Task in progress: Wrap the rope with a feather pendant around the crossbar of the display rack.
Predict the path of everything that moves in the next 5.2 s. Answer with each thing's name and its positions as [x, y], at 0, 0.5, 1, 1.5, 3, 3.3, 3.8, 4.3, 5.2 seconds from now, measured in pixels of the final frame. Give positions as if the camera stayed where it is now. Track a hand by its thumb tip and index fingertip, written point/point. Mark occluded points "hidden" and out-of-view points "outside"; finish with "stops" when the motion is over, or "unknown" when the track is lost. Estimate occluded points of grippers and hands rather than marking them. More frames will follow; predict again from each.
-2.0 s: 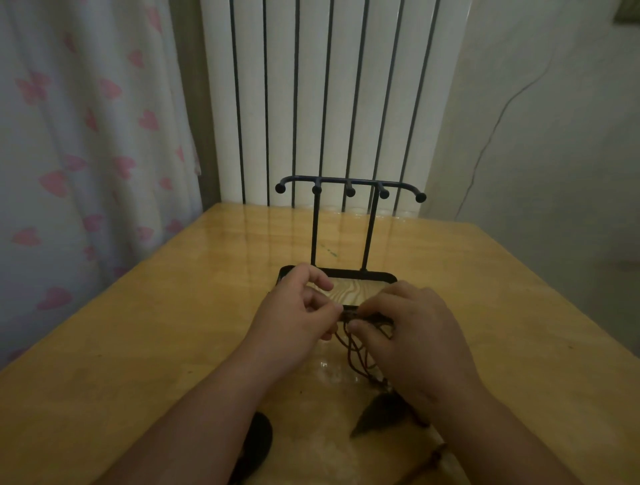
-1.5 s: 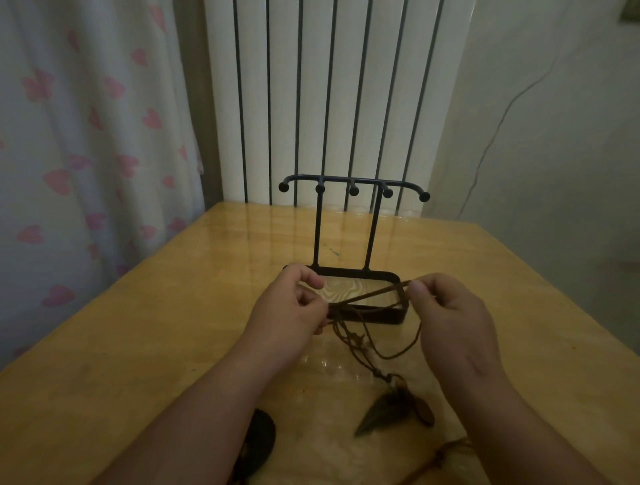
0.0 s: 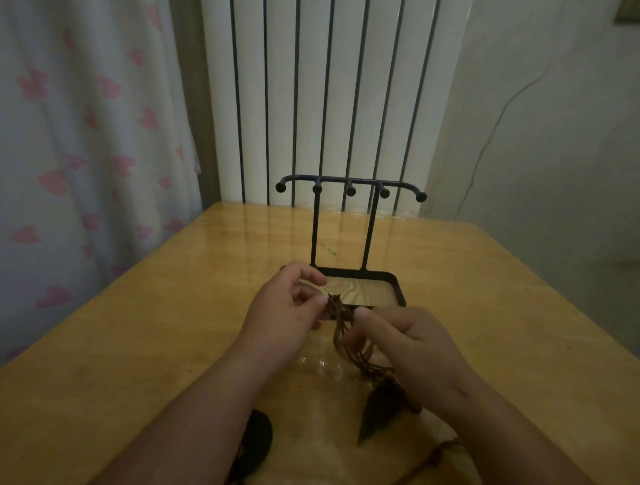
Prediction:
left hand: [325, 292]/[330, 280] [336, 302]/[343, 284] [340, 302]/[344, 280] [340, 297]/[345, 281] [332, 308]/[343, 293] [347, 304]/[352, 304] [346, 303]/[353, 308] [345, 304]/[351, 315] [337, 287]/[348, 312]
right hand: [352, 308]/[342, 342] [358, 301]/[346, 304] [379, 289]/[381, 288] [355, 311]/[350, 318] [358, 309]/[353, 311] [356, 308]/[352, 309] [359, 314]/[353, 311] [355, 317]/[350, 317] [369, 314]/[362, 326]

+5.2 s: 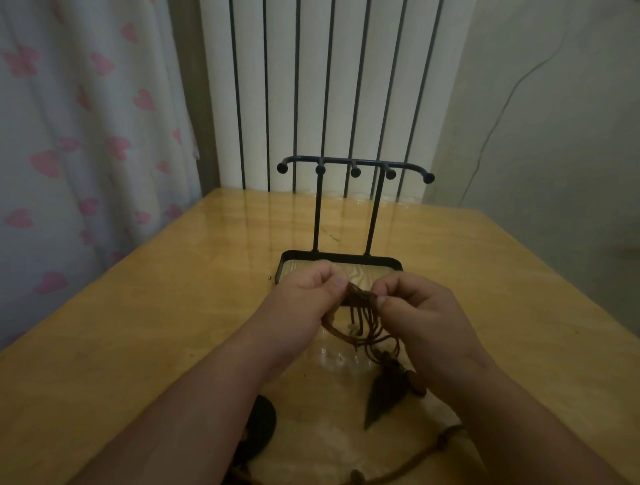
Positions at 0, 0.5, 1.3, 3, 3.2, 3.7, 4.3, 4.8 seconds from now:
brown cord with feather pendant: [368, 340] [358, 336] [362, 337] [363, 338] [362, 336] [363, 341] [348, 325] [328, 341]
left hand: [341, 271]/[353, 295] [321, 258]/[334, 280] [329, 265]/[341, 281] [343, 312]/[342, 320] [361, 310]/[370, 287] [365, 303]/[367, 309] [338, 284]/[349, 260] [297, 252]/[313, 246]
right hand: [374, 297]/[368, 309] [398, 304]/[398, 310] [380, 280]/[370, 301] [398, 275]/[375, 270] [387, 275]/[363, 272] [380, 273]/[371, 267] [395, 275]/[379, 279] [405, 298]/[387, 291]

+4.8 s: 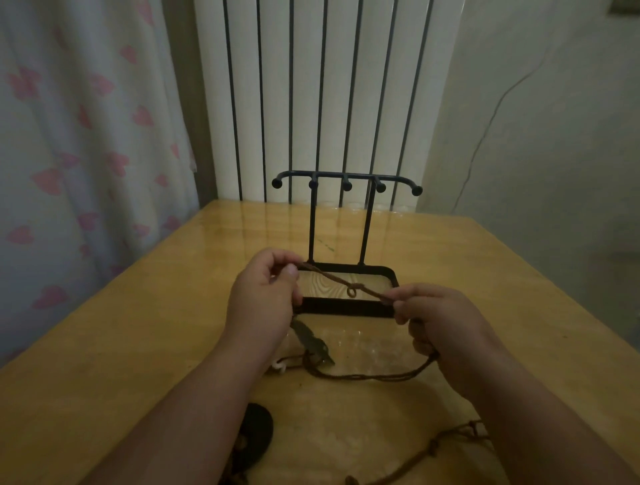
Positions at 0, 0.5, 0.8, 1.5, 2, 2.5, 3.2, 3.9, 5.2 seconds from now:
brown cord with feather pendant: [322, 350] [348, 331] [359, 324] [353, 332] [350, 333] [345, 333] [339, 330] [342, 323] [334, 316]
left hand: [291, 264]/[306, 258] [322, 309]/[339, 282] [348, 315]/[370, 303] [346, 308]/[347, 297] [352, 307]/[357, 309] [338, 299]/[344, 310] [333, 289]/[341, 305] [327, 292]/[339, 307] [314, 275]/[326, 279]
right hand: [396, 307]/[379, 301] [380, 292]/[367, 295] [385, 285]/[370, 285] [359, 302]/[349, 302] [354, 305]/[341, 300] [349, 309]/[343, 311] [364, 292]/[358, 293] [370, 287]/[362, 293] [386, 286]/[379, 311]

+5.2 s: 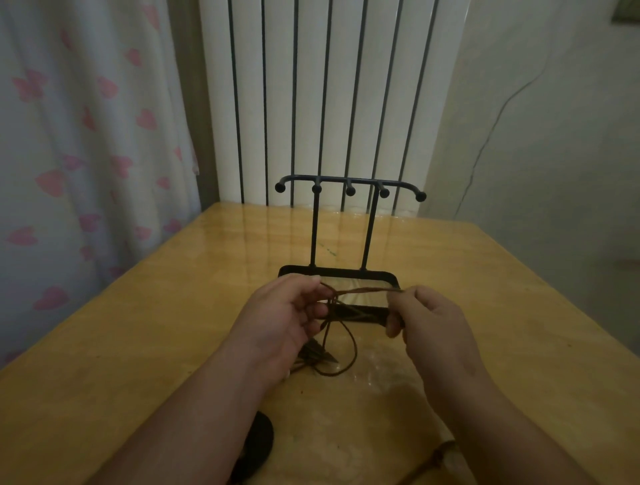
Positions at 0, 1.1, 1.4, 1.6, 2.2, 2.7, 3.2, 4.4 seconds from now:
brown cord with feather pendant: [338, 322] [339, 336] [341, 336] [345, 338] [347, 338] [340, 347] [338, 344] [380, 329]
left hand: [318, 280]/[330, 284] [321, 285]/[327, 292] [330, 290]/[333, 292] [335, 321]/[352, 292] [341, 299]/[350, 309] [349, 308]/[358, 328] [339, 295]/[350, 318] [374, 320]/[378, 320]
right hand: [391, 292]/[383, 318] [372, 299]/[361, 306] [400, 294]/[392, 290] [393, 305]/[389, 303] [432, 283]/[425, 278] [354, 314]/[343, 302] [374, 300]/[368, 304] [413, 295]/[400, 308]

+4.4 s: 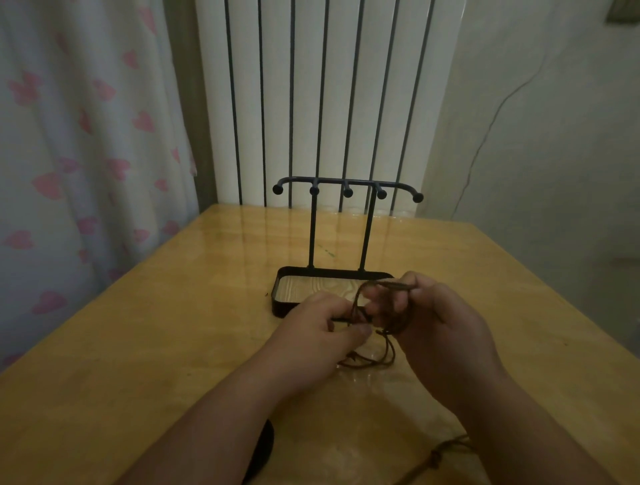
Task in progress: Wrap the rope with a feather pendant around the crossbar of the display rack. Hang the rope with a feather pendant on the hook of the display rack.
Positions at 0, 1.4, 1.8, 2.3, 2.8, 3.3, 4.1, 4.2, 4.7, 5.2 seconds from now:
brown cord with feather pendant: [378, 330] [342, 344] [337, 334] [354, 321] [375, 277] [381, 265] [391, 271] [390, 270] [390, 268] [400, 274]
left hand: [372, 321]/[376, 321] [256, 253]/[259, 256] [250, 230]/[259, 228] [260, 190]/[268, 186] [268, 189]/[271, 180] [287, 187]/[291, 166] [282, 191]/[296, 171] [291, 187]/[294, 169] [289, 193]/[288, 175] [293, 181]/[288, 167]
right hand: [410, 296]/[398, 309] [409, 248]/[399, 263] [416, 206]/[402, 221] [415, 163]/[401, 179] [417, 139]/[408, 155] [430, 108]/[420, 125] [420, 138]/[419, 159] [420, 136]/[418, 155] [436, 111]/[420, 139] [440, 130]/[428, 143]

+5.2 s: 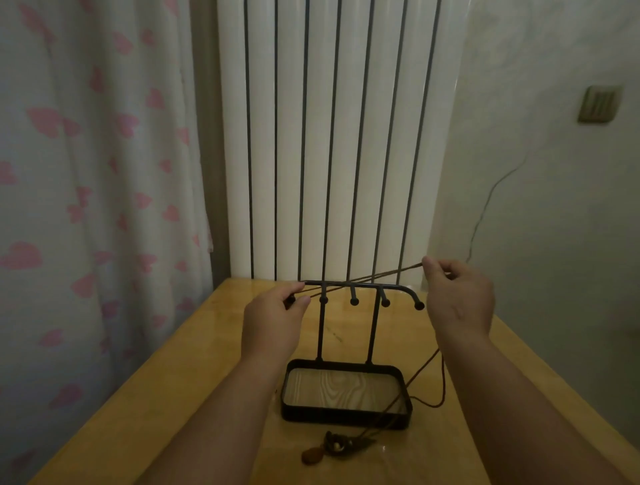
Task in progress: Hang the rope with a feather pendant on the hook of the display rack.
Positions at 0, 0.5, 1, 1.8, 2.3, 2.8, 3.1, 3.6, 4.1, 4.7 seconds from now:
brown cord with feather pendant: [405, 388] [423, 318] [379, 336] [318, 320] [300, 304] [303, 308] [307, 312] [336, 297] [354, 293] [361, 298]
left hand: [303, 290]/[299, 275] [308, 301]/[293, 270] [386, 368]/[383, 346] [292, 327]/[296, 335] [270, 297]/[273, 303] [285, 278]/[300, 273] [291, 273]/[305, 270] [293, 275]/[304, 281] [298, 284]/[302, 271] [310, 300]/[319, 284]
right hand: [433, 252]/[424, 259] [431, 323]/[418, 322] [378, 330]/[371, 327] [420, 292]/[410, 283] [418, 294]/[411, 283] [403, 301]/[407, 300] [282, 361]/[302, 310] [362, 310]/[350, 317] [405, 269]/[397, 272] [410, 283]/[411, 289]

